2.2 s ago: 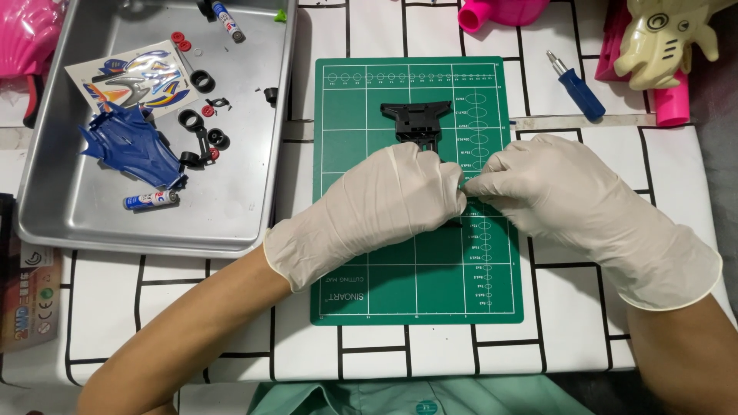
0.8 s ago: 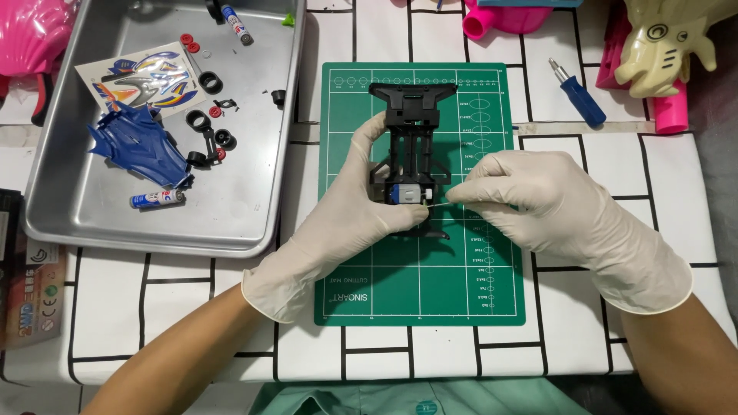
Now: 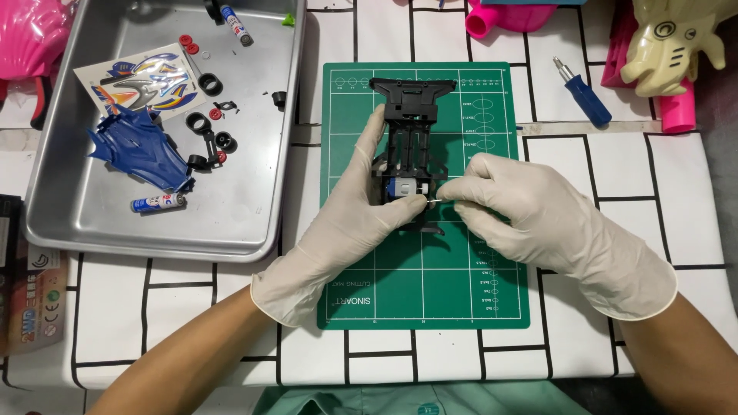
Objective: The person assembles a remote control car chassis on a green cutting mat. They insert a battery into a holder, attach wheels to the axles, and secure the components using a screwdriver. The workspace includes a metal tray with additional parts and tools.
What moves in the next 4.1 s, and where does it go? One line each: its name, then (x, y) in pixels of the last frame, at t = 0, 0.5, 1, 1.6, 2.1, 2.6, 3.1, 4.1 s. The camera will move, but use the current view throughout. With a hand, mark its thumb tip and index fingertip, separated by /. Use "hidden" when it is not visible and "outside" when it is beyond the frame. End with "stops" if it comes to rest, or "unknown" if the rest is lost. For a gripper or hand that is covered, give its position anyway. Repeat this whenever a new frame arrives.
black toy car chassis with motor: (408, 151) (401, 143) (399, 145) (392, 140) (387, 140) (395, 140) (397, 149) (401, 151)
metal axle with black wheel: (438, 201) (430, 193) (430, 194) (427, 192) (424, 190) (430, 187) (427, 199) (431, 200)
left hand: (423, 198)/(381, 103) (417, 193)/(377, 98) (419, 197)/(395, 124) (418, 197)/(403, 142) (417, 195)/(403, 154) (412, 184)/(412, 141) (418, 197)/(403, 139) (419, 199)/(412, 141)
right hand: (459, 198)/(441, 191) (445, 199)/(434, 193) (446, 197)/(436, 195) (442, 194)/(432, 190) (442, 182)/(429, 185) (446, 181)/(435, 181) (445, 187)/(438, 197) (438, 201)/(439, 197)

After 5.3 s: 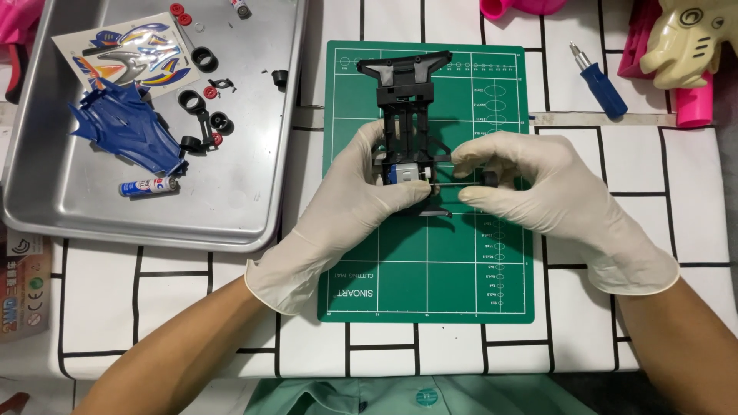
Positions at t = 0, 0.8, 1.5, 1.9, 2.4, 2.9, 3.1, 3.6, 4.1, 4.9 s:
metal axle with black wheel: (470, 182) (455, 181) (468, 173) (469, 177) (468, 164) (468, 179) (470, 181) (470, 191) (465, 192) (463, 194)
left hand: (430, 186)/(415, 129) (429, 187)/(411, 130) (429, 183)/(412, 132) (431, 183)/(412, 132) (428, 177)/(387, 104) (428, 190)/(392, 109) (428, 191)/(391, 111) (429, 194)/(394, 114) stops
right hand: (462, 198)/(452, 159) (475, 180)/(458, 179) (475, 188)/(465, 164) (477, 190)/(461, 175) (471, 177)/(469, 152) (473, 194)/(460, 172) (479, 188)/(463, 175) (475, 204)/(460, 193) (473, 201)/(459, 191) (468, 203)/(460, 191)

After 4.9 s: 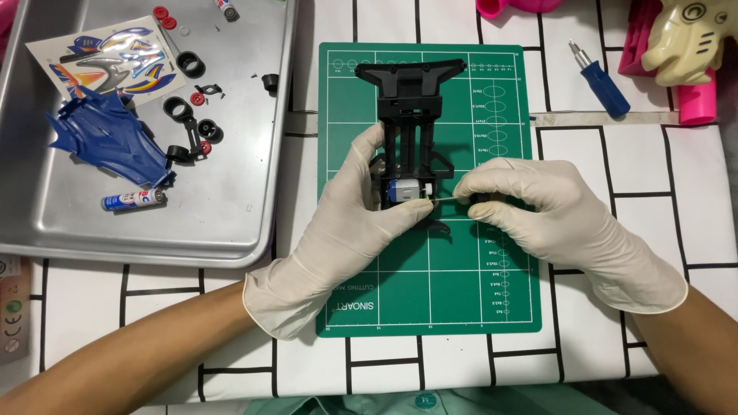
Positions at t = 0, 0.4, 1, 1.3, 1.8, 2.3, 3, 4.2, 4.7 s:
left hand: (428, 205)/(389, 121) (427, 203)/(389, 122) (429, 205)/(397, 122) (430, 204)/(396, 124) (429, 205)/(400, 125) stops
right hand: (469, 208)/(460, 196) (468, 210)/(458, 197) (463, 212)/(453, 197) (463, 211)/(452, 198) (459, 210)/(446, 197) (456, 213)/(446, 197) (457, 214)/(448, 183) (449, 218)/(448, 189) (448, 218)/(446, 192)

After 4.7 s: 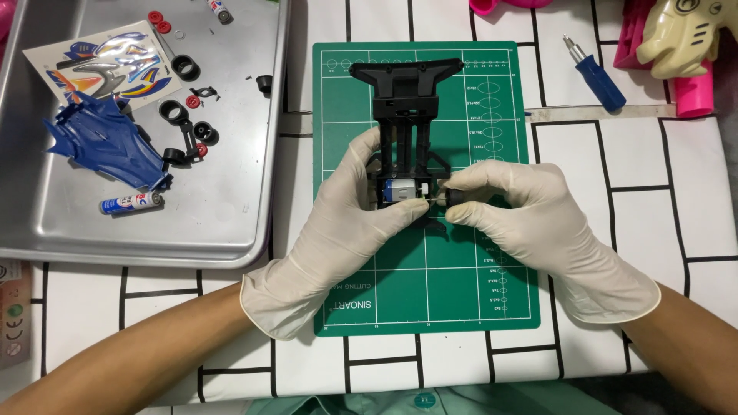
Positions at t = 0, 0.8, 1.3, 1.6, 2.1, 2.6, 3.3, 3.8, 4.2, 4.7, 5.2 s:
left hand: (425, 201)/(396, 126) (427, 201)/(399, 127) (426, 202)/(398, 128) (426, 203)/(399, 126) (426, 203)/(398, 127) (425, 201)/(400, 127) (388, 171)/(376, 123) (380, 166)/(390, 123) (417, 195)/(400, 123) (425, 200)/(404, 131) (426, 200)/(404, 132)
right hand: (444, 215)/(441, 189) (449, 216)/(443, 185) (446, 219)/(443, 186) (446, 218)/(442, 185) (443, 219)/(442, 182) (446, 217)/(448, 184) (447, 211)/(451, 176) (447, 213)/(451, 177) (446, 212)/(449, 179) (443, 219)/(447, 190) (441, 220)/(446, 187)

